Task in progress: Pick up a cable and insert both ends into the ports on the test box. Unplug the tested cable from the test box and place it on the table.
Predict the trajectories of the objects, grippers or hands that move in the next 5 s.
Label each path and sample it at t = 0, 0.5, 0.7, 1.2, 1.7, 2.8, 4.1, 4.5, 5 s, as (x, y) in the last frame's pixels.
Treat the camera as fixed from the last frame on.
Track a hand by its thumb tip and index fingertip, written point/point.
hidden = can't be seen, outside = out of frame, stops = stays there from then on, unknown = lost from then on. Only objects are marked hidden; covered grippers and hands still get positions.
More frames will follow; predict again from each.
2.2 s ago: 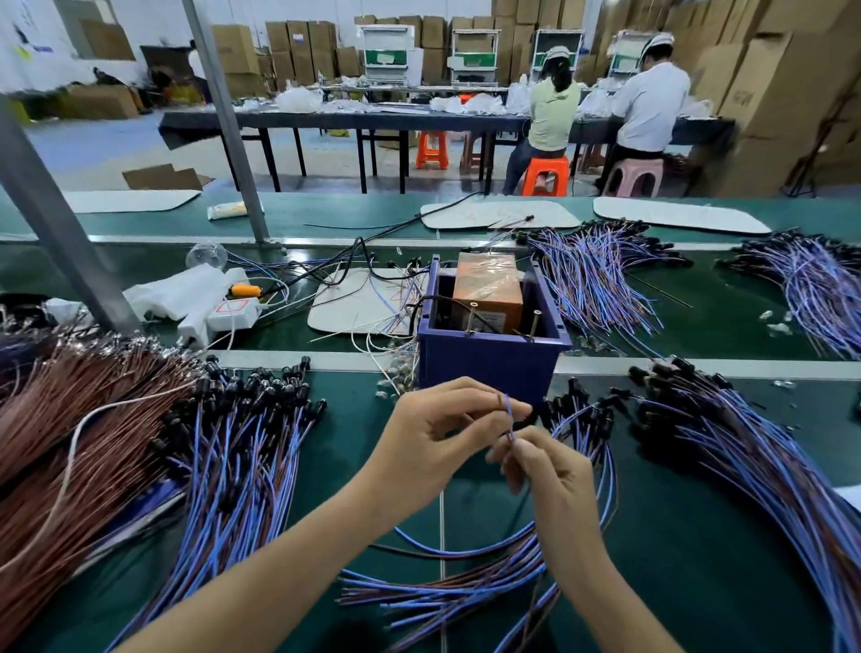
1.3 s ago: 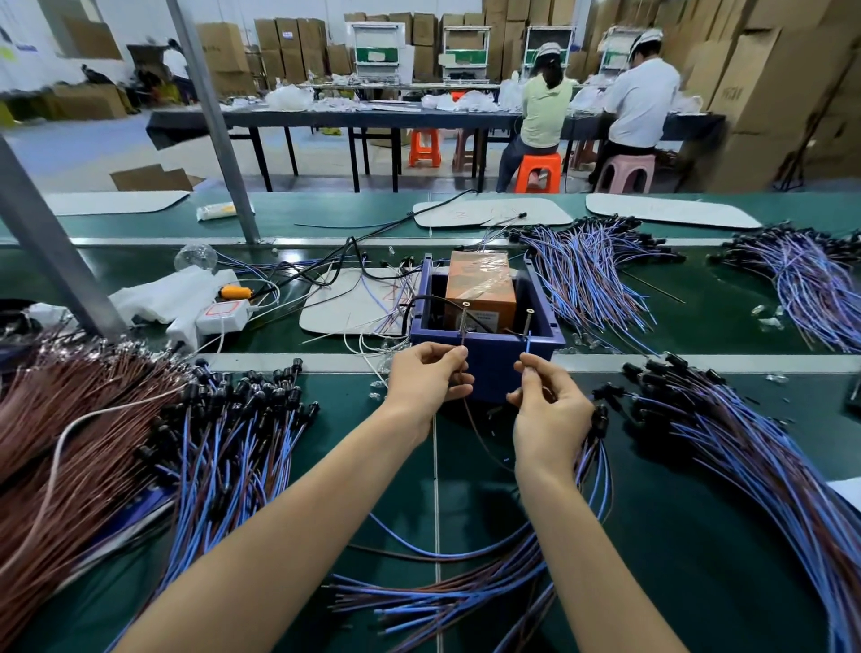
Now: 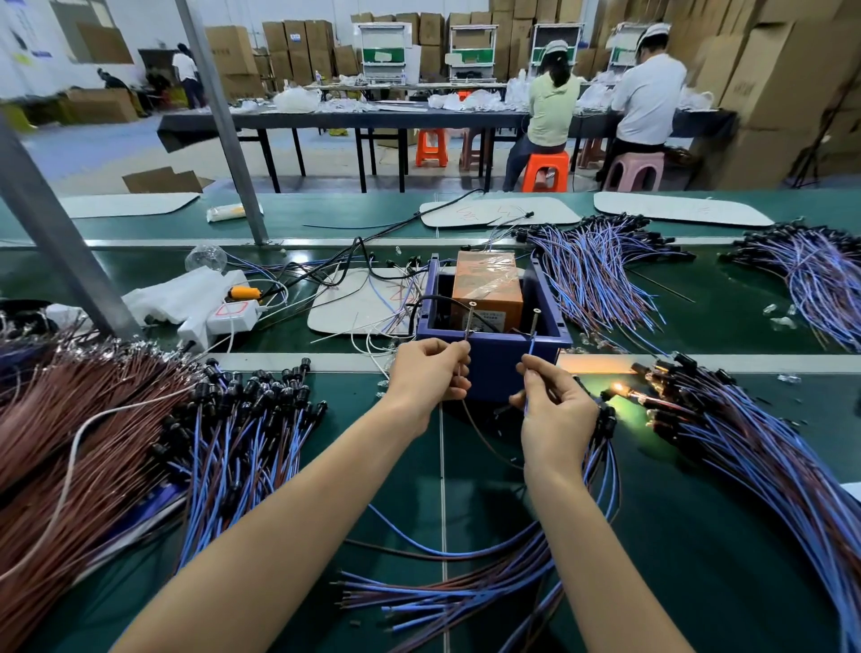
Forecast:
blue and brown cable with black socket: hidden hidden hidden hidden hidden (257, 361) (554, 318) (570, 274) (492, 486)
left hand: (464, 343)/(468, 360) (465, 346)/(471, 357) (469, 345)/(475, 356) (472, 349)/(481, 364) (371, 555)/(410, 555) (266, 369)/(266, 323) (531, 303)/(558, 264) (522, 276)/(559, 236) (485, 424)/(481, 419)
right hand: (531, 369)/(521, 357) (530, 371)/(522, 357) (530, 370)/(522, 356) (528, 374)/(518, 360) (465, 507)/(449, 504) (470, 496)/(450, 509) (569, 323)/(550, 348) (595, 276)/(587, 273) (478, 448)/(470, 434)

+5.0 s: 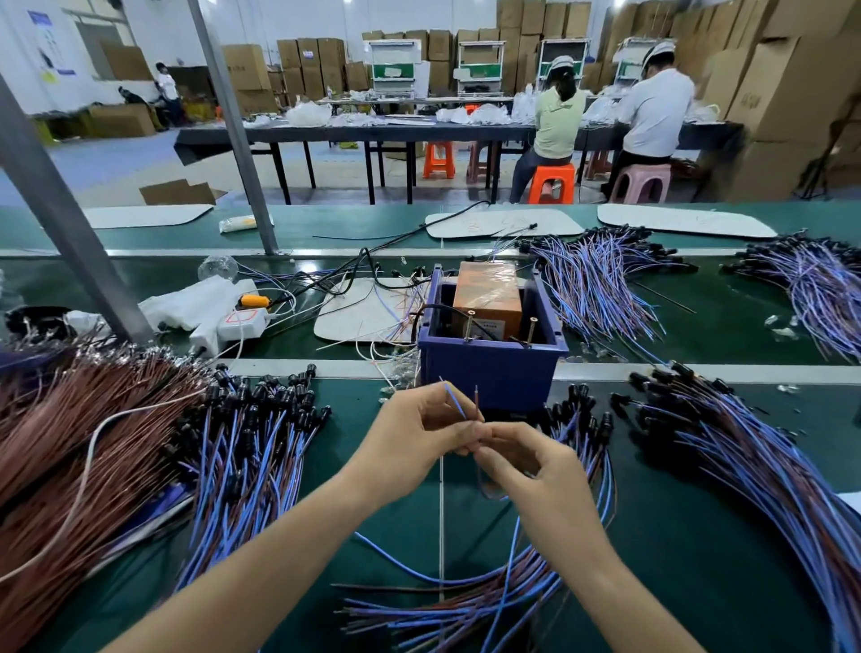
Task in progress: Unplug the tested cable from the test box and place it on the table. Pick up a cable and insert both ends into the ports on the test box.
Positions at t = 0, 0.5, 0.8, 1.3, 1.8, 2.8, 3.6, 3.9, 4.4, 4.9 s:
blue and brown cable with black socket: hidden hidden hidden hidden hidden hidden (330, 425) (523, 474) (506, 420) (486, 414)
left hand: (481, 428)/(476, 423) (479, 406)/(497, 395) (492, 394)/(487, 386) (464, 365)/(473, 380) (462, 363)/(470, 374) (369, 548)/(405, 559) (318, 429)/(340, 412) (443, 486)/(503, 475) (442, 537)/(452, 551) (508, 354)/(520, 330)
right hand: (474, 451)/(466, 437) (485, 416)/(475, 417) (486, 406)/(486, 401) (528, 386)/(527, 385) (528, 384)/(524, 382) (479, 514)/(470, 526) (423, 504)/(412, 534) (428, 404)/(369, 432) (593, 308)/(546, 299) (457, 415)/(425, 471)

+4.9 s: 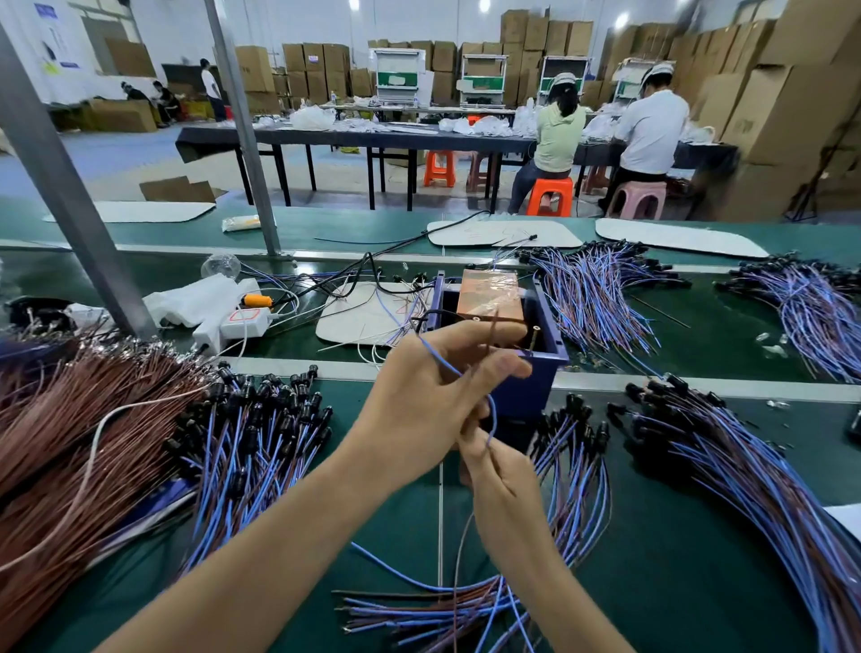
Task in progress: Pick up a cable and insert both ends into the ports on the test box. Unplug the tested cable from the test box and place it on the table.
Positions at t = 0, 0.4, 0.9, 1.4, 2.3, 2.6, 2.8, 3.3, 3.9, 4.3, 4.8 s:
blue and brown cable with black socket: (491, 417) (492, 466) (469, 502) (469, 510) (473, 522) (413, 505) (406, 515) (452, 546) stops
left hand: (518, 359)/(529, 336) (482, 387)/(495, 376) (456, 366)/(468, 370) (457, 357)/(461, 373) (467, 380)/(485, 387) (370, 403)/(414, 391) (340, 408)/(395, 385) (329, 470)/(338, 435) (286, 450)/(315, 412) (338, 420)/(336, 394) (303, 442)/(324, 418)
right hand: (464, 417)/(432, 470) (474, 408)/(483, 374) (563, 366)/(559, 371) (559, 371)/(557, 373) (537, 387)/(523, 391) (406, 549)/(394, 503) (414, 502)/(410, 456) (493, 473)/(504, 439) (472, 463)/(469, 431) (447, 468)/(432, 464) (427, 494)/(408, 498)

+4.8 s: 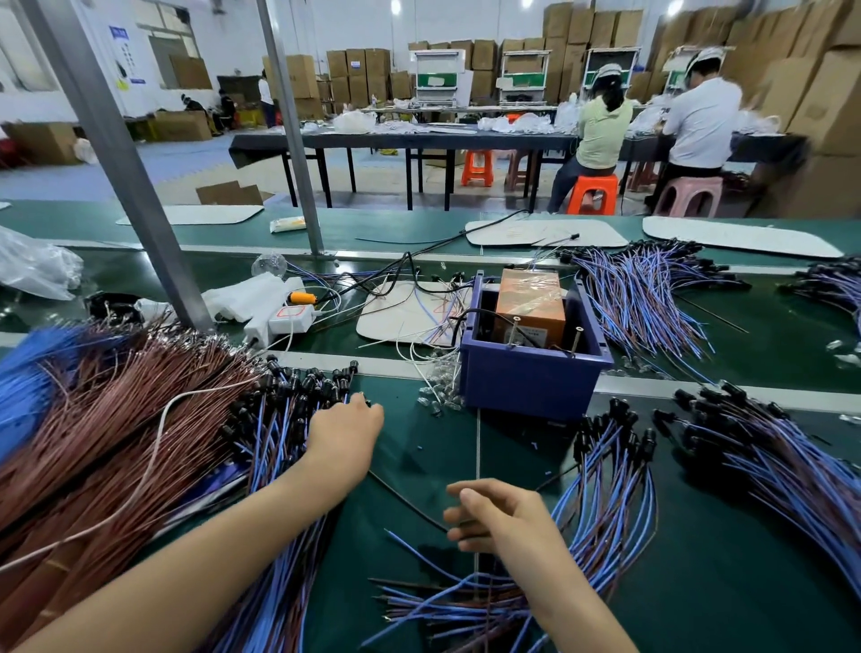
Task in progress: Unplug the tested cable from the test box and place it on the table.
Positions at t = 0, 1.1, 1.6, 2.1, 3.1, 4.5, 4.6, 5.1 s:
blue and brown cable with black socket: hidden hidden (530, 383) (592, 392) (558, 371) (521, 504) stops
left hand: (344, 434)/(365, 412) (346, 417)/(357, 399) (543, 408)/(579, 368) (515, 397)/(532, 374) (540, 287)/(567, 276) (503, 361)/(522, 390) (506, 361)/(523, 391) (504, 367)/(521, 397)
right hand: (464, 491)/(445, 494) (477, 471)/(450, 477) (582, 299)/(543, 282) (616, 339)/(566, 333) (559, 414)/(555, 397) (570, 374)/(556, 372) stops

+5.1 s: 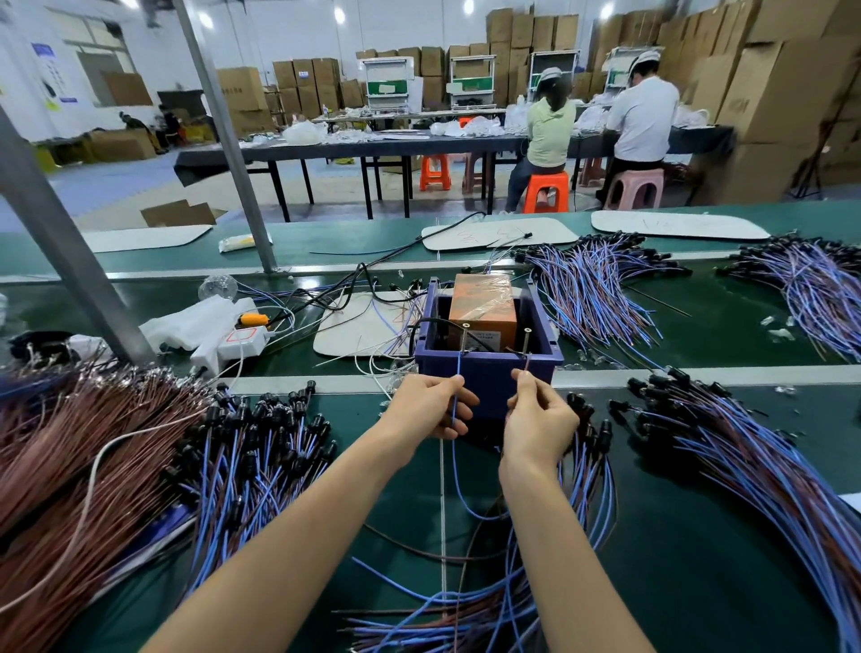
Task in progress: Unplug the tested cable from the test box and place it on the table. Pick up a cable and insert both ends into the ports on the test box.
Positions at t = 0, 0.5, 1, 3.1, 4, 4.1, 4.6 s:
blue and brown cable with black socket: (482, 517) (481, 514) (442, 510) hidden hidden hidden hidden
blue and brown cable with black socket: hidden hidden hidden (493, 474) (559, 315) (548, 362) (518, 463)
left hand: (459, 375)/(477, 404) (461, 372)/(478, 401) (381, 475)/(440, 484) (440, 602)/(460, 597) (582, 280)/(600, 232) (561, 315)/(580, 294) (527, 377)/(540, 384)
right hand: (526, 373)/(509, 370) (518, 375)/(503, 372) (473, 420)/(459, 469) (509, 353)/(476, 354) (547, 307)/(533, 338) (528, 376)/(517, 403) (519, 360)/(506, 364)

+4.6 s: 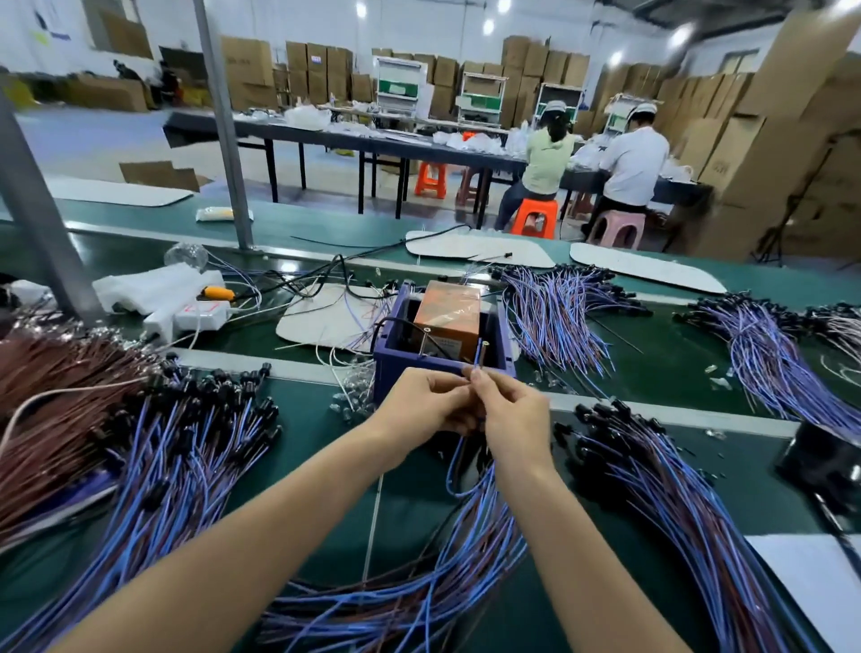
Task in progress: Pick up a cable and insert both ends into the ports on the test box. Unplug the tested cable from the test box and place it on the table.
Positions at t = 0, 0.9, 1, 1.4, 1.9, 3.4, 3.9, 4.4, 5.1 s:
blue and brown cable with black socket: (455, 471) (436, 496) (437, 493) (433, 490) (434, 488) hidden hidden hidden hidden
left hand: (477, 389)/(488, 397) (416, 376)/(426, 393) (414, 375)/(425, 390) (416, 367)/(422, 396) (419, 356)/(429, 382) (225, 400)/(258, 387) (214, 406)/(226, 402) (204, 398)/(206, 373) (392, 466)/(423, 454)
right hand: (471, 371)/(458, 373) (473, 386)/(456, 387) (477, 383)/(459, 383) (466, 384)/(448, 384) (463, 385)/(448, 385) (298, 476)/(260, 520) (317, 503)/(289, 540) (324, 508)/(301, 541) (364, 379)/(330, 375)

